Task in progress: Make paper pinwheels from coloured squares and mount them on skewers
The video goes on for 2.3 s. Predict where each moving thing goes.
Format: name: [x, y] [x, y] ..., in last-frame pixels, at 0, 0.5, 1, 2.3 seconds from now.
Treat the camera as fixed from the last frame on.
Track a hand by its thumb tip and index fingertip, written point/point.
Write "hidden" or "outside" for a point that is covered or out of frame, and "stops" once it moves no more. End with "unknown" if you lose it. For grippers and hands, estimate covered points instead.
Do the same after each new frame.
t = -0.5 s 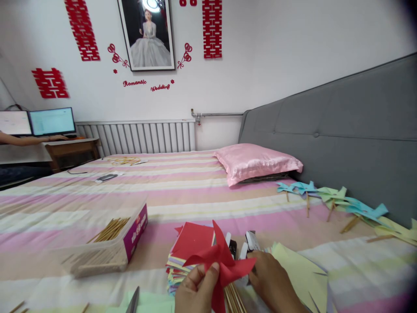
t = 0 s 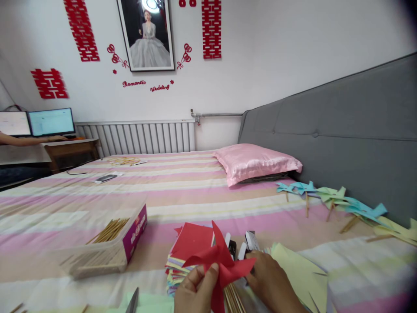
right hand: [248, 266]/[245, 270] [249, 265]/[243, 271] [261, 274]/[249, 275] [267, 312]/outside

